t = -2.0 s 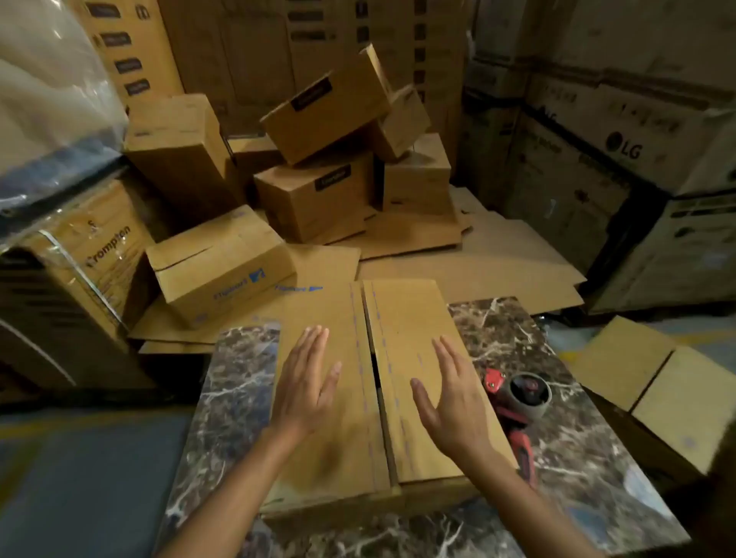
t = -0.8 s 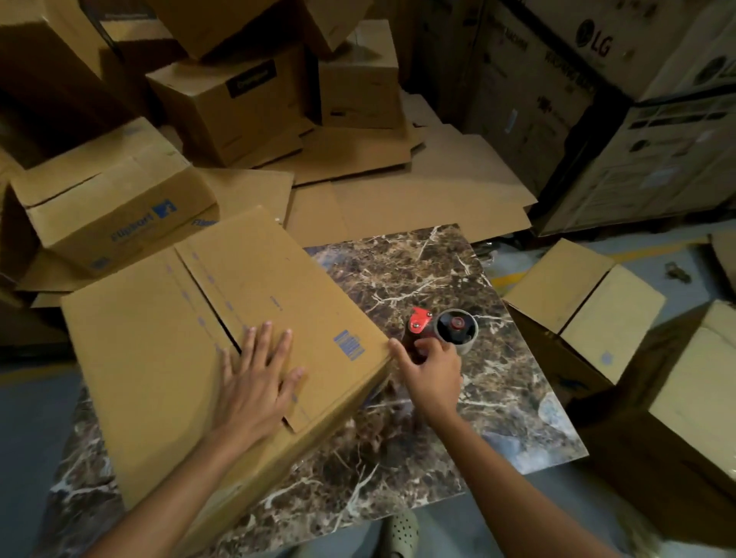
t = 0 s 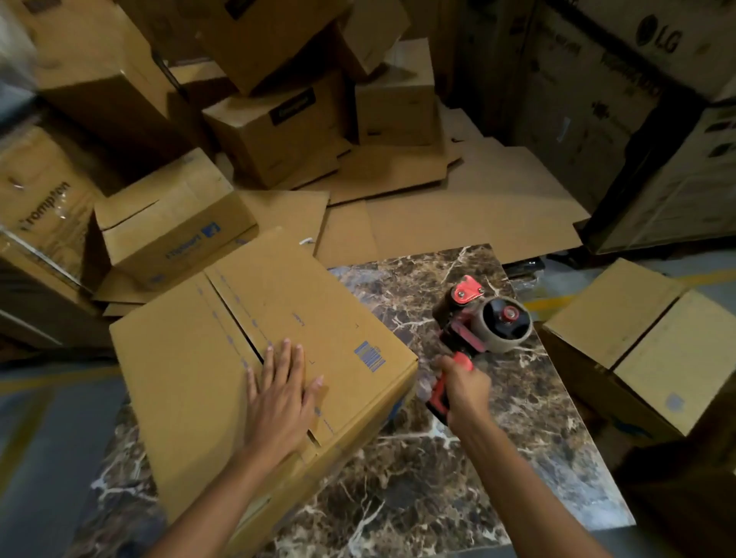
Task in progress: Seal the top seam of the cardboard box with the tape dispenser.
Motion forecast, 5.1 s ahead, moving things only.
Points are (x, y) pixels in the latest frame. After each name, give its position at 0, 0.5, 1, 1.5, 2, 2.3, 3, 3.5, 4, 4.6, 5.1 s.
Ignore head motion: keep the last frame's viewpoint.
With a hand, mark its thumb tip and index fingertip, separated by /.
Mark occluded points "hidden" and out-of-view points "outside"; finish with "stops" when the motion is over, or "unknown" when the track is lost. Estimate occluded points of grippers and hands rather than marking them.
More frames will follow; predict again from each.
brown cardboard box with blue barcode: (262, 374) (267, 373) (270, 382) (252, 401) (252, 398) (252, 398) (252, 398) (252, 398) (249, 394) (244, 395) (251, 398)
red and black tape dispenser: (475, 334) (311, 280) (244, 294) (175, 313) (121, 306) (98, 309) (98, 321) (99, 331) (98, 331) (103, 337) (124, 340)
left hand: (317, 378)/(296, 344) (229, 295)/(229, 293) (199, 304)/(202, 282) (129, 352)/(140, 348) (123, 329)/(136, 329) (123, 338)/(131, 335) (110, 331)/(112, 328) (120, 346)/(129, 325) (143, 371)/(136, 365) (143, 383)/(142, 366) (139, 387)/(149, 358)
right hand: (435, 362)/(440, 373) (305, 327)/(303, 335) (252, 327)/(275, 347) (223, 345)/(238, 352) (186, 334)/(201, 338) (166, 337)/(184, 339) (164, 345)/(180, 348) (152, 354)/(187, 355) (143, 352)/(191, 353) (163, 359)/(181, 352) (157, 365)/(195, 350)

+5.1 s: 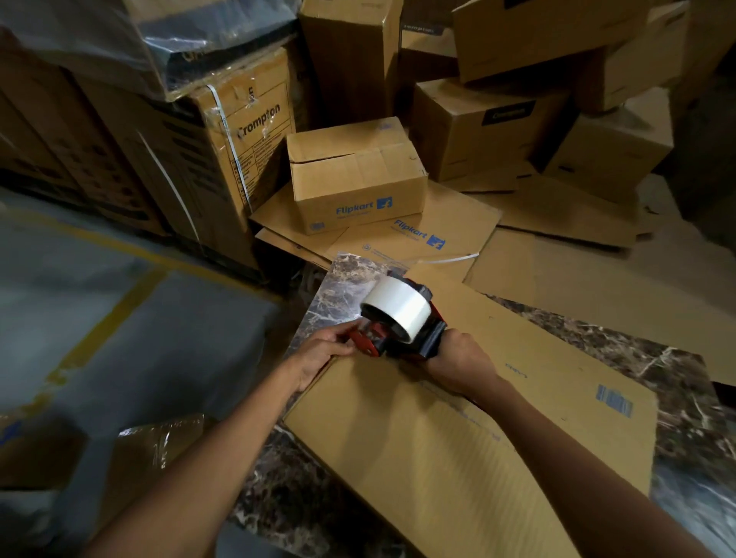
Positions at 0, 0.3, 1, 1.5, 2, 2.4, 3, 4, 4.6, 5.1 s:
brown cardboard box with blue barcode: (462, 423) (468, 423) (474, 435) (491, 439) (489, 449) (487, 461) (488, 458) (494, 452) (493, 444) (492, 420)
red and black tape dispenser: (399, 322) (432, 341) (447, 354) (471, 370) (503, 389) (539, 416) (548, 422) (614, 463) (615, 466) (596, 430)
left hand: (352, 355)/(365, 329) (354, 352)/(364, 319) (370, 353)/(389, 320) (412, 373)/(416, 338) (442, 395)/(447, 353) (450, 397)/(452, 361) (495, 427)/(495, 393) (597, 539)/(562, 444) outside/(559, 451) (622, 544)/(540, 417)
right hand: (399, 352)/(421, 348) (438, 375)/(459, 377) (467, 392)/(476, 387) (489, 412)/(494, 407) (521, 436)/(532, 433) (558, 462)/(575, 460) (575, 466)/(591, 466) (652, 513)/(656, 504) (650, 520)/(660, 517) (631, 480)/(640, 476)

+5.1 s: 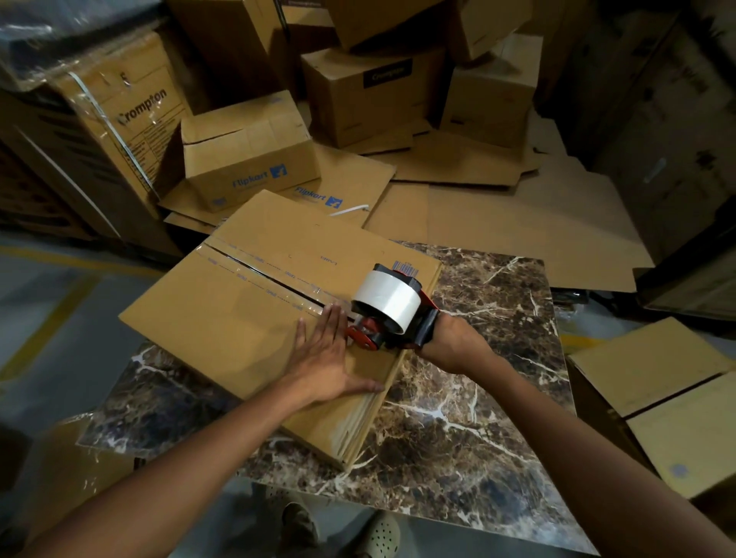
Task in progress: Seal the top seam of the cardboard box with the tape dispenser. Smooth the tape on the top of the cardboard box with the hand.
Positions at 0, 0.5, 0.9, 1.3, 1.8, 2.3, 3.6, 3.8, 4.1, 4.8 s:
brown cardboard box with blue barcode: (290, 311) (295, 310) (298, 306) (303, 304) (307, 306) (314, 302) (282, 290) (281, 291) (281, 291) (266, 308)
red and black tape dispenser: (391, 311) (421, 323) (453, 356) (445, 364) (447, 393) (473, 366) (464, 367) stops
left hand: (385, 384)/(340, 306) (404, 392)/(376, 309) (397, 375)/(397, 320) (397, 373)/(412, 326) (392, 373)/(410, 327) (393, 373)/(409, 327) (367, 331)/(380, 300) (369, 334)/(380, 299) (367, 334)/(379, 299) (359, 344)/(365, 302)
right hand: (412, 343)/(423, 340) (430, 356)/(449, 352) (472, 388)/(481, 385) (462, 391)/(469, 386) (455, 431)/(455, 416) (448, 389)/(456, 396) (399, 316)/(401, 339) (411, 327)/(399, 341) (390, 319)/(401, 337) (384, 310)/(401, 337)

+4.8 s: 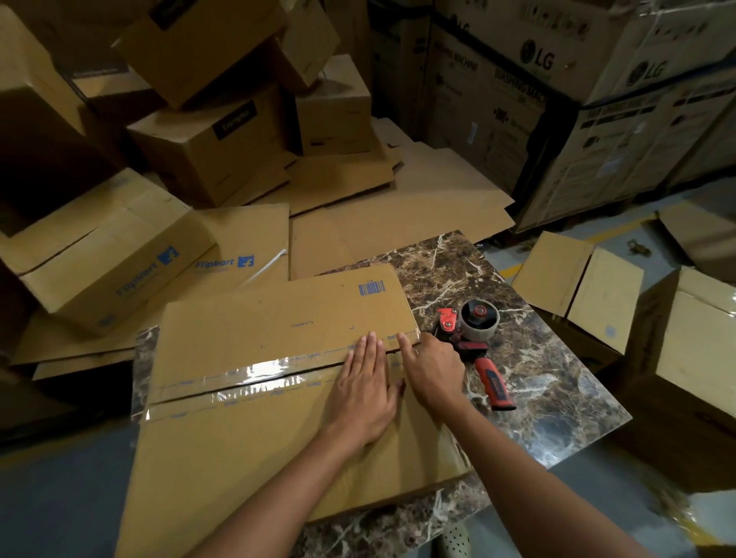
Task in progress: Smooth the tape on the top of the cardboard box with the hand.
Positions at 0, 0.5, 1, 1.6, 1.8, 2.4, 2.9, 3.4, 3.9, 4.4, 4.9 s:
brown cardboard box with blue barcode: (287, 397) (289, 406) (284, 398) (285, 398) (286, 396) (287, 398) (289, 405) (299, 400) (292, 401) (301, 387) (277, 371)
left hand: (400, 375)/(378, 335) (384, 380)/(360, 338) (382, 377)/(357, 337) (376, 328)/(362, 300) (398, 299)/(383, 275) (364, 326)/(344, 291) (293, 332)/(264, 310) (194, 362)/(153, 352) (169, 400)/(160, 401) (142, 411)/(138, 407) (147, 448)/(113, 424)
right hand: (399, 333)/(420, 349) (416, 323)/(419, 342) (407, 320)/(411, 337) (411, 318)/(407, 335) (421, 319)/(415, 328) (409, 329)/(411, 339) (371, 344)/(391, 314) (367, 349)/(379, 322) (339, 349)/(373, 311) (209, 447)/(253, 377) (220, 439)/(251, 381)

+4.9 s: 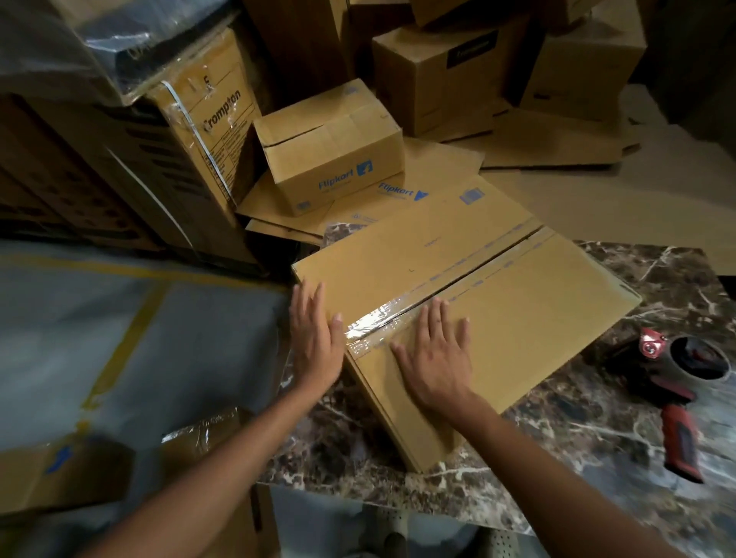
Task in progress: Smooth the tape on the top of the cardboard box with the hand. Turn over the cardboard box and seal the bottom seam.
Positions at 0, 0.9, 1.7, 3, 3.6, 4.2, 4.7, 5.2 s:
brown cardboard box with blue barcode: (454, 305) (477, 271) (502, 280) (505, 276) (504, 285) stops
red and black tape dispenser: (673, 385) (673, 385) (673, 385) (667, 373) (710, 300) (595, 276) (507, 286) (457, 312)
left hand: (338, 313)/(322, 282) (449, 355)/(443, 293) (535, 353)/(493, 307) (647, 342)/(628, 314) (617, 271)/(631, 296) (547, 276)/(572, 275) (465, 292)/(482, 299) (395, 315)/(402, 321)
right hand: (394, 336)/(427, 302) (449, 352)/(453, 306) (534, 345)/(541, 318) (635, 385)/(634, 396) (694, 343)/(710, 355) (603, 332)/(620, 342) (524, 332)/(552, 341) (496, 353)/(508, 352)

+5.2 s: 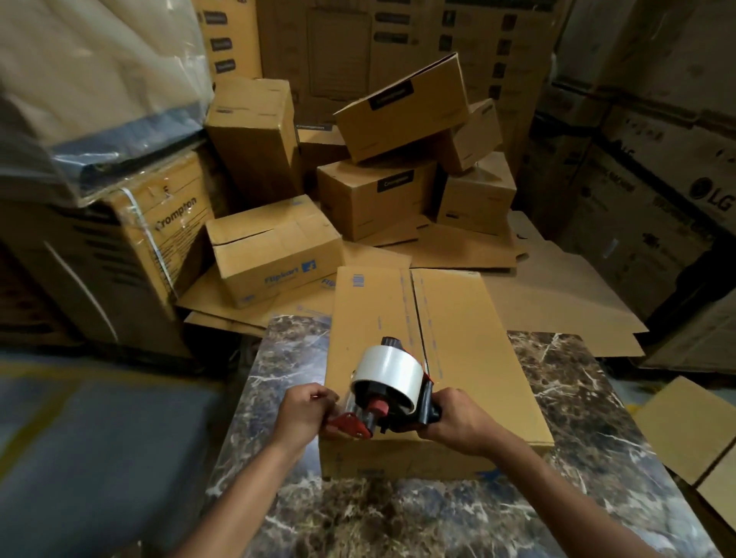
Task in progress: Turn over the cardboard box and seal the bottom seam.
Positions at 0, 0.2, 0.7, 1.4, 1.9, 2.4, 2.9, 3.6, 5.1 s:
brown cardboard box with blue barcode: (428, 368) (428, 368) (428, 368) (428, 368) (424, 362) (427, 365) (440, 366) (439, 366) (446, 362)
red and black tape dispenser: (386, 394) (389, 399) (371, 408) (368, 411) (368, 412) (421, 409) (421, 413) (469, 413) (542, 413)
left hand: (331, 399)/(337, 404) (308, 404)/(311, 413) (292, 427)/(300, 424) (306, 409)/(303, 404) (337, 389)/(328, 381) (338, 388)/(341, 379) (372, 449)/(371, 404) (422, 448)/(410, 401) (507, 448)/(481, 399)
right hand: (420, 429)/(431, 428) (419, 430)/(430, 429) (397, 435)/(420, 432) (398, 436)/(419, 431) (403, 432)/(423, 431) (446, 434)/(473, 430) (444, 434)/(471, 432) (490, 430)/(516, 428) (565, 429)/(587, 424)

